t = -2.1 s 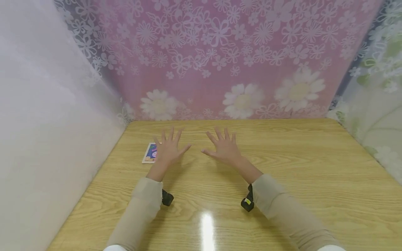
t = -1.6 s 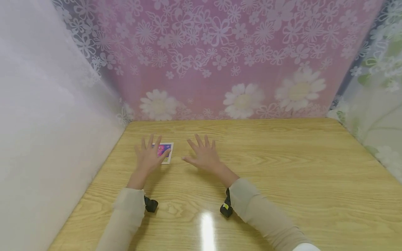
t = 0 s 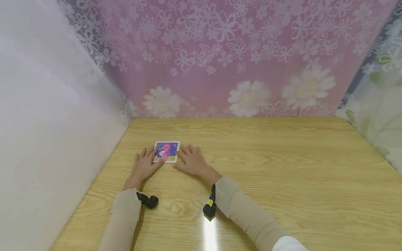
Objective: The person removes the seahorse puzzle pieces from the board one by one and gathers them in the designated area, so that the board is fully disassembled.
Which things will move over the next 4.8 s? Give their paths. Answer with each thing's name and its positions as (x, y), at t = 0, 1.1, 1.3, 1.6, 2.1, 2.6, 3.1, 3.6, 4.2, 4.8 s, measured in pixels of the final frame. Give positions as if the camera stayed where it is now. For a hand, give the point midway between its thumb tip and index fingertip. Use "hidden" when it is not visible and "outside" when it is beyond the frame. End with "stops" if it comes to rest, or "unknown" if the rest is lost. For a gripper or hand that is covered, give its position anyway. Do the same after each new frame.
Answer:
seahorse puzzle board: (166, 152) (172, 155) (175, 155) (178, 155) (184, 156) (189, 158) (194, 159) (199, 160) (205, 159) hidden
blue and green puzzle piece: (160, 146) (167, 148) (168, 149) (171, 149) (176, 150) (182, 151) (187, 151) (191, 152) (197, 152) hidden
pink seahorse head puzzle piece: (167, 146) (173, 148) (175, 149) (178, 149) (183, 150) (188, 151) (193, 152) (198, 153) (204, 153) hidden
left hand: (165, 153) (172, 156) (174, 156) (177, 157) (182, 157) (186, 158) (192, 159) unknown
right hand: (179, 158) (185, 157) (187, 157) (190, 157) (196, 157) (202, 159) (207, 160) (211, 161) (219, 161) unknown

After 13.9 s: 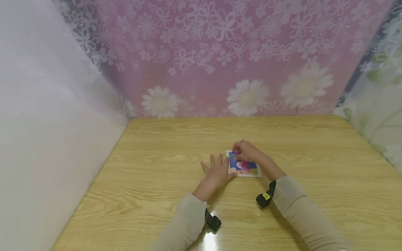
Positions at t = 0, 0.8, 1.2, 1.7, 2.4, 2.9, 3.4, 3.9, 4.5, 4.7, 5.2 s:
blue and green puzzle piece: (232, 155) (232, 155) (233, 155) (232, 154) (233, 153) (233, 153) (236, 151) (245, 149) (256, 149) (259, 149) (267, 150)
right hand: (238, 156) (237, 154) (239, 154) (239, 154) (238, 151) (239, 151) (241, 149) (249, 147) (261, 147) (264, 147) (272, 147)

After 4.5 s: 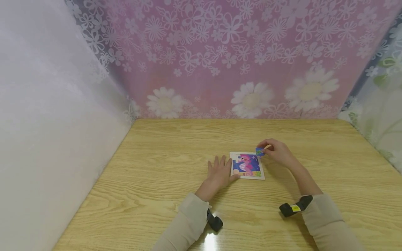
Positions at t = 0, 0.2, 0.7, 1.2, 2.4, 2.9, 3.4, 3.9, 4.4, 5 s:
blue and green puzzle piece: (260, 151) (263, 152) (271, 152) (271, 156) stops
right hand: (265, 149) (268, 149) (275, 150) (276, 153) (275, 153) (274, 154) (275, 154) (275, 154) (275, 153) (274, 151)

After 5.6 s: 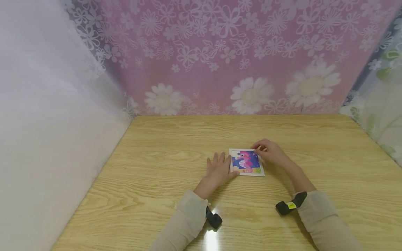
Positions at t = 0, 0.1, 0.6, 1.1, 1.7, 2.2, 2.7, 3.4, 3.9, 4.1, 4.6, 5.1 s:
pink seahorse head puzzle piece: (245, 155) (245, 155) (245, 155) (245, 155) (244, 154) (245, 154) (244, 154) (245, 154) (247, 152) (250, 150) (260, 150) (268, 150)
right hand: (257, 150) (254, 150) (246, 154) (246, 155) (246, 155) (245, 154) (245, 153) (248, 150) (251, 148) (254, 147) (263, 146) (271, 147)

